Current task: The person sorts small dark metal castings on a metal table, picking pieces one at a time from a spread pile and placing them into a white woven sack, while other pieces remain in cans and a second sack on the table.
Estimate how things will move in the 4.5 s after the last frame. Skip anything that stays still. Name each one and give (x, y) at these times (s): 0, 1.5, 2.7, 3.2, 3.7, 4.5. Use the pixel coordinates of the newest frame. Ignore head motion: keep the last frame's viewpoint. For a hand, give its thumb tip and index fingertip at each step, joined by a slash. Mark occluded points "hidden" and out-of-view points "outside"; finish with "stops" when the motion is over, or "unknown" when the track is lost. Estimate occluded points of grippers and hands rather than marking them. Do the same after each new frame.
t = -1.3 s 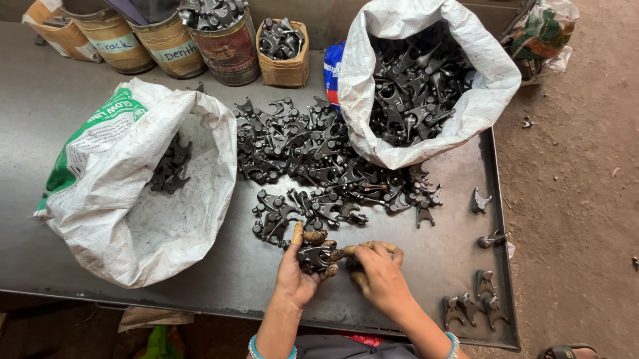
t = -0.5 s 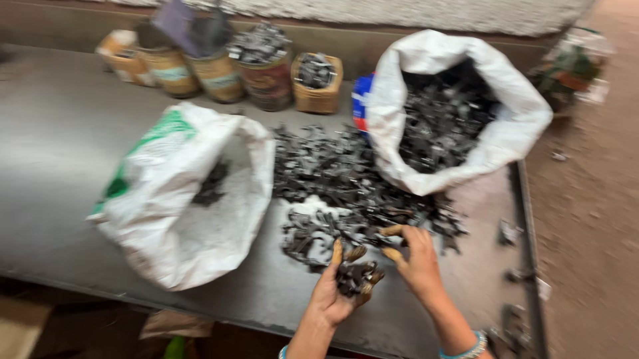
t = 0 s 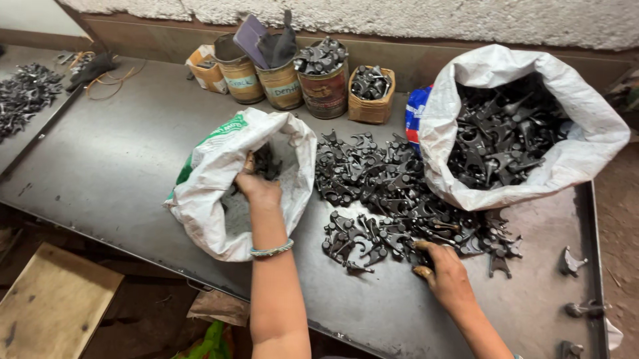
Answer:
handful of dark metal castings: hidden hidden (366, 285) (386, 275) (362, 261) (358, 261)
left hand: (239, 143)/(248, 127) (345, 255)/(313, 228) (364, 261)/(375, 266) (385, 252)/(395, 257) (348, 237)/(366, 242) (346, 235)/(362, 241)
right hand: (418, 268)/(423, 242) (370, 241)/(370, 222) (401, 269)/(405, 259) (454, 256)/(447, 255) (401, 273)/(418, 263) (392, 268)/(403, 251)

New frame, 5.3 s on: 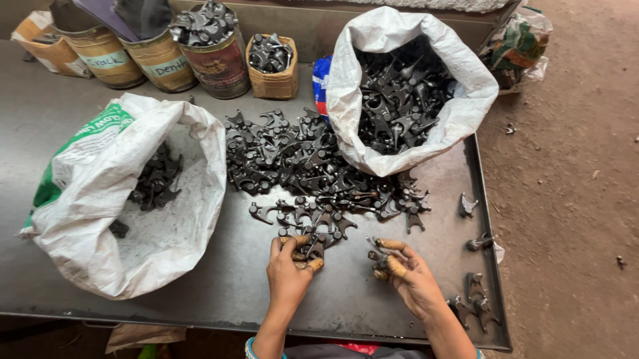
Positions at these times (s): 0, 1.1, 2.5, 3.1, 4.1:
handful of dark metal castings: hidden (328, 273) (302, 285) (323, 288) (308, 270)
left hand: (321, 262)/(305, 240) (347, 268)/(338, 254) (304, 265)/(307, 244) (332, 280)/(328, 250) (301, 242)/(316, 243)
right hand: (391, 259)/(385, 243) (376, 264)/(381, 244) (362, 278)/(357, 259) (389, 266)/(387, 261) (379, 270)/(383, 249)

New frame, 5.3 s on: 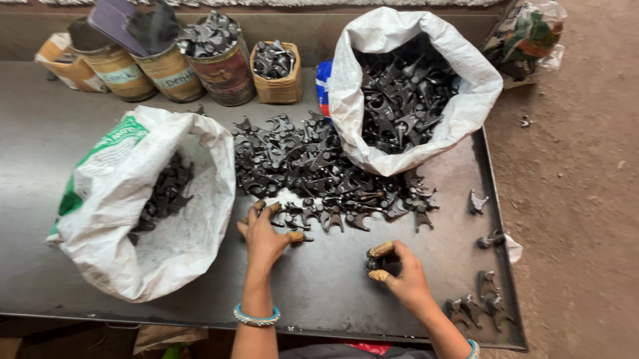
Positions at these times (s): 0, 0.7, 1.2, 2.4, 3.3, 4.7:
handful of dark metal castings: hidden hidden (297, 255) (323, 258) (357, 269) hidden
left hand: (298, 237)/(276, 206) (319, 249)/(326, 244) (320, 252)/(305, 237) (313, 232)/(332, 235) (339, 243)/(361, 247) (152, 223)/(183, 191)
right hand: (371, 274)/(377, 254) (361, 255)/(359, 240) (368, 258)/(364, 237) (369, 267)/(365, 246) (387, 256)/(383, 242) (339, 231)/(341, 206)

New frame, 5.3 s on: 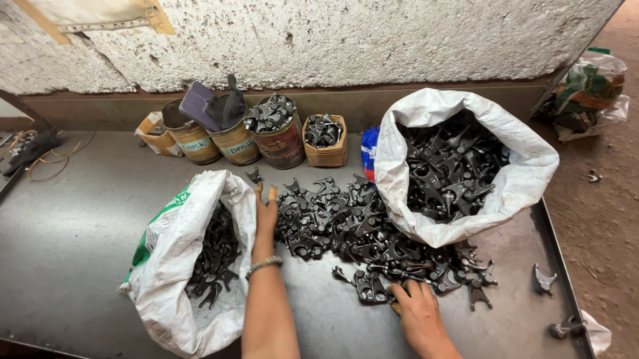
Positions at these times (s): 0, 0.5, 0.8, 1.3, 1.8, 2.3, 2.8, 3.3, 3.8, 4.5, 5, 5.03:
handful of dark metal castings: hidden hidden hidden hidden hidden hidden hidden (358, 323) (365, 341) outside (377, 352) (377, 352)
left hand: (275, 175)/(260, 163) (297, 215)/(287, 215) (325, 268)/(317, 266) (387, 310)/(378, 297) (402, 316)/(407, 306) (341, 351)/(318, 327) (375, 324)/(342, 308) (387, 317)/(372, 311) (353, 312)/(369, 318) (377, 327)/(401, 335) (357, 320)/(380, 327) (358, 321)/(381, 327)
right hand: (394, 307)/(391, 285) (395, 306)/(390, 288) (412, 313)/(412, 290) (459, 331)/(456, 297) (435, 332)/(430, 309) (446, 354)/(444, 319) (448, 354)/(453, 326) (469, 331)/(468, 315) (446, 339)/(435, 309) (427, 344)/(428, 326) (446, 346)/(457, 322) (450, 344)/(459, 322)

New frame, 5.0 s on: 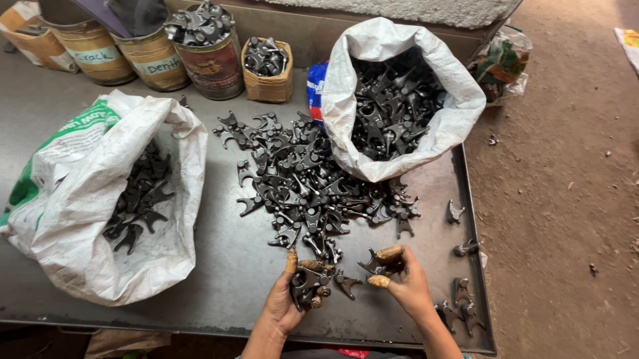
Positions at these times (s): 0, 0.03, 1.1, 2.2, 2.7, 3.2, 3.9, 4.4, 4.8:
handful of dark metal castings: (309, 286) (309, 286) (254, 246) hidden hidden hidden hidden hidden hidden
forked dark metal casting: hidden hidden (346, 251) (367, 263) (372, 265) (586, 281) hidden hidden hidden
left hand: (291, 259)/(313, 264) (292, 260)/(314, 264) (224, 219)/(256, 217) (302, 254)/(298, 242) (323, 270)/(314, 256) (321, 279)/(315, 269) (318, 275)/(319, 269) (326, 276)/(329, 272) (323, 273)/(326, 273)
right hand: (371, 276)/(382, 255) (374, 274)/(384, 255) (341, 263)/(344, 243) (379, 267)/(374, 247) (379, 274)/(386, 250) (566, 283)/(586, 288) (380, 287)/(384, 262) (356, 283)/(354, 265) (352, 274)/(349, 259)

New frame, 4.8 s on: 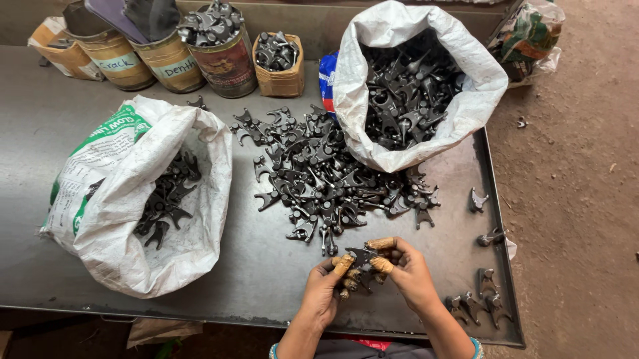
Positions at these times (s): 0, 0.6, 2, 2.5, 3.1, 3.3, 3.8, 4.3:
handful of dark metal castings: hidden hidden (306, 256) (339, 271) (287, 241) (301, 250) (333, 271) (325, 272)
left hand: (346, 262)/(349, 262) (341, 256)/(344, 258) (323, 249)/(316, 242) (325, 257)/(343, 256) (295, 236)/(288, 222) (310, 243)/(305, 233) (338, 249)/(344, 256) (325, 249)/(331, 249)
right hand: (375, 263)/(372, 247) (384, 261)/(378, 248) (354, 280)/(359, 258) (364, 271)/(361, 256) (344, 248)/(353, 224) (376, 247)/(380, 226) (398, 244)/(381, 238) (368, 265)/(372, 245)

